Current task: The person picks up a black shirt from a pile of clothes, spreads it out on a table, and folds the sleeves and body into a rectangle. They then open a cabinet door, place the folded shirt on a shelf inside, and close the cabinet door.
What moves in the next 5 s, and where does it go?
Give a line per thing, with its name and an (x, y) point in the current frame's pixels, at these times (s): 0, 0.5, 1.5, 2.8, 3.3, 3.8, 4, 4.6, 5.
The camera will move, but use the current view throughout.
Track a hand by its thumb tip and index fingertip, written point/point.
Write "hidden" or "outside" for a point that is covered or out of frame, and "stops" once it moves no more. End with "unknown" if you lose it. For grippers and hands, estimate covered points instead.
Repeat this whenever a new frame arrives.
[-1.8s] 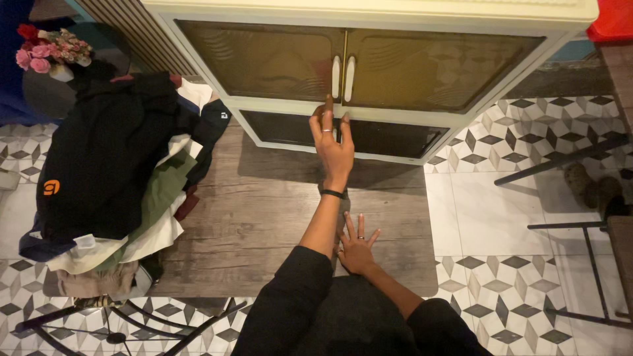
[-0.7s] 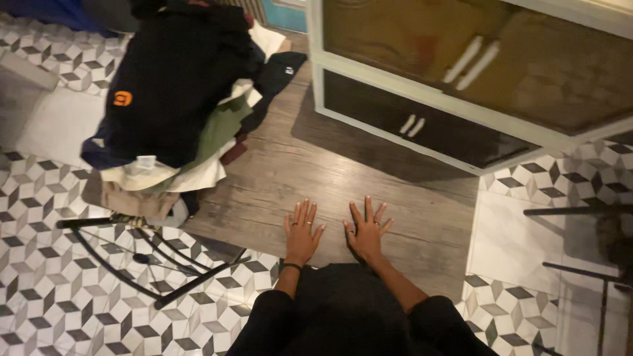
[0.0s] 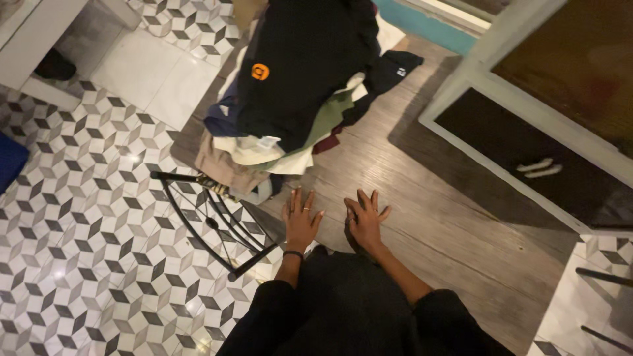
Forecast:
black printed T-shirt: (307, 61) (309, 54) (337, 51) (365, 109) (396, 171) (439, 220) (502, 262) outside (611, 354)
left hand: (322, 211)/(310, 190) (295, 201)/(295, 186) (300, 108)/(288, 78) (335, 185)/(344, 157) (406, 253)/(401, 239) (468, 281)/(464, 261) (511, 322)/(500, 302) outside (518, 321)/(500, 302)
right hand: (351, 213)/(346, 202) (295, 150)/(307, 125) (389, 137)/(396, 134) (407, 195)/(392, 186) (473, 236)/(457, 222) (553, 283)/(540, 267) (632, 334)/(618, 306) outside outside/(607, 296)

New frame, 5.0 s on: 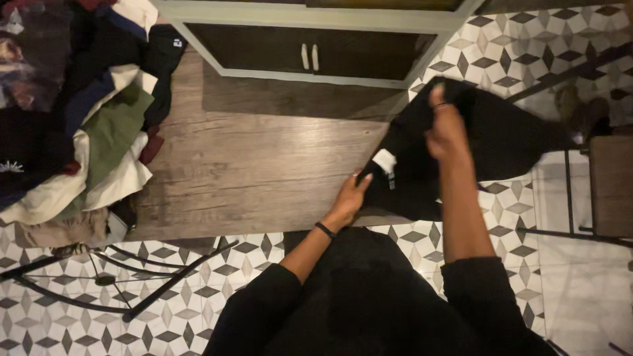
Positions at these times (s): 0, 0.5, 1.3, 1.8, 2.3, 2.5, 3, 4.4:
black printed T-shirt: (470, 143) (384, 155) (387, 137) (365, 134) (345, 139) (336, 139) (314, 136) (336, 140)
left hand: (374, 176)/(365, 169) (354, 188)/(359, 190) (322, 169)/(328, 167) (285, 171)/(294, 172) (254, 175)/(262, 181) (239, 174)/(246, 181) (208, 173)/(213, 181) (252, 190)/(245, 176)
right hand: (439, 88)/(434, 99) (376, 95)/(374, 99) (345, 95)/(354, 97) (312, 98)/(321, 100) (284, 101)/(296, 105) (275, 102)/(289, 106) (249, 111)/(254, 105) (375, 205)/(373, 179)

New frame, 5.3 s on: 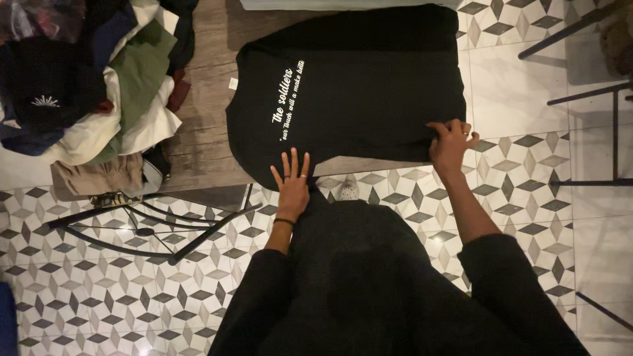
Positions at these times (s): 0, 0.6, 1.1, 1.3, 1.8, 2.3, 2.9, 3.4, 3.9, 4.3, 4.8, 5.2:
left hand: (300, 184)/(304, 153) (288, 193)/(292, 173) (296, 126)/(290, 105) (296, 126)/(285, 104) (287, 103)/(274, 87) (296, 89)/(285, 66) (298, 91)/(288, 69) (262, 123)/(250, 103) (264, 145)/(241, 134) (251, 177)/(229, 187) (279, 195)/(271, 191) (286, 205)/(278, 204)
right hand: (436, 142)/(427, 126) (424, 197)/(418, 188) (397, 136)/(404, 116) (396, 133)/(406, 113) (395, 114)/(405, 101) (387, 100)/(399, 79) (391, 109)/(402, 89) (415, 137)/(429, 117) (445, 154)/(461, 161) (431, 166)/(440, 167) (415, 196)/(415, 191) (429, 196)/(422, 193)

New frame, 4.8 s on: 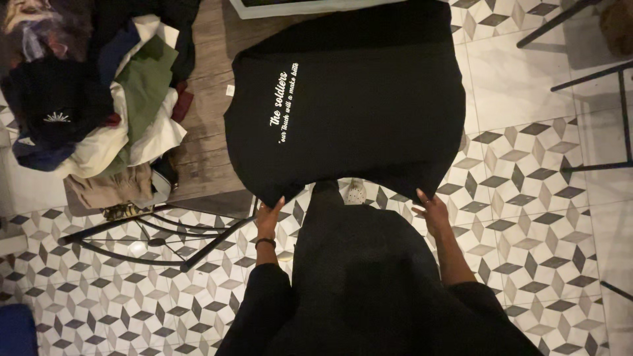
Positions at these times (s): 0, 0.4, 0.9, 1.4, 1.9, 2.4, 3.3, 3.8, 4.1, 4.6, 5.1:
black printed T-shirt: (348, 99) (351, 100) (346, 104) (339, 94) (343, 102) (346, 76) (356, 80) (355, 83) (354, 83) (360, 90) (358, 91)
left hand: (285, 198)/(278, 195) (292, 207)/(285, 207) (231, 193)/(237, 192) (211, 147)/(201, 127) (220, 190)/(227, 192) (236, 24)/(229, 14) (253, 126)/(240, 118) (247, 122)/(239, 117) (244, 122)/(237, 118) (248, 130)/(240, 130) (242, 131)/(236, 131)
right hand: (419, 192)/(419, 187) (433, 191)/(427, 189) (454, 179)/(446, 172) (466, 156)/(464, 157) (448, 179)/(448, 179) (465, 92)/(465, 90) (449, 134)/(455, 143) (448, 155)/(451, 164) (448, 163)/(454, 164) (456, 164)/(457, 163) (459, 158)/(458, 166)

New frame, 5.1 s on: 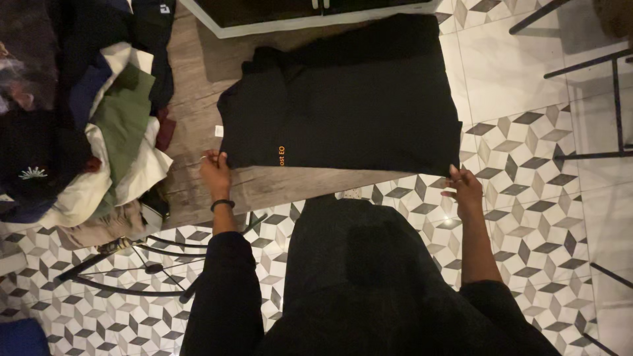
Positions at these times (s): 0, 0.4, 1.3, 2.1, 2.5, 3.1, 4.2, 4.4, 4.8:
black printed T-shirt: (344, 102) (339, 103) (340, 109) (330, 100) (327, 101) (315, 94) (332, 101) (336, 104) (341, 105)
left hand: (224, 151)/(218, 152) (223, 163)/(216, 164) (253, 155)/(231, 142) (232, 147)/(210, 134) (223, 141)/(216, 132) (258, 145)/(259, 138) (255, 109)/(271, 105) (248, 116)/(259, 110) (242, 119)/(257, 119)
right hand: (452, 168)/(451, 175) (452, 164)/(452, 170) (373, 152)/(378, 131) (376, 151)/(391, 130) (327, 138)/(326, 116) (263, 145)/(242, 116) (399, 178)/(387, 168) (407, 154)/(401, 144) (414, 144)/(421, 129)

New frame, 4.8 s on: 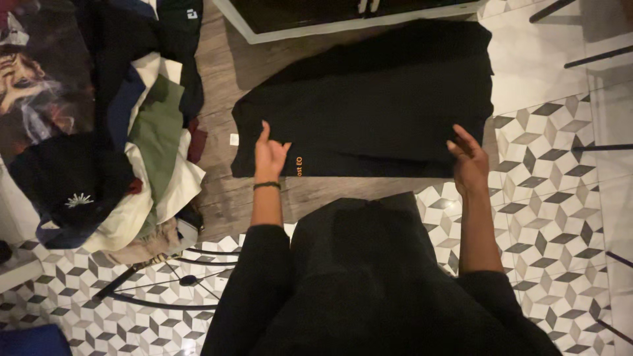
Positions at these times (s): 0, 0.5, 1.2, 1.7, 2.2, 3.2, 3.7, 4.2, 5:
black printed T-shirt: (371, 107) (370, 109) (370, 107) (370, 107) (373, 109) (370, 116) (369, 112) (367, 115) (354, 128)
left hand: (266, 122)/(279, 120) (268, 145)/(268, 141) (256, 145)/(259, 154) (245, 150)/(234, 153) (305, 125)/(296, 113) (308, 141)/(297, 117) (299, 142)/(288, 119) (272, 156)/(255, 134) (275, 163)/(261, 145)
right hand: (447, 147)/(453, 131) (454, 151)/(458, 135) (461, 155)/(468, 140) (462, 162)/(464, 146) (441, 142)/(451, 130) (457, 147)/(466, 129) (404, 146)/(416, 124) (412, 149)/(428, 128) (407, 146)/(415, 126)

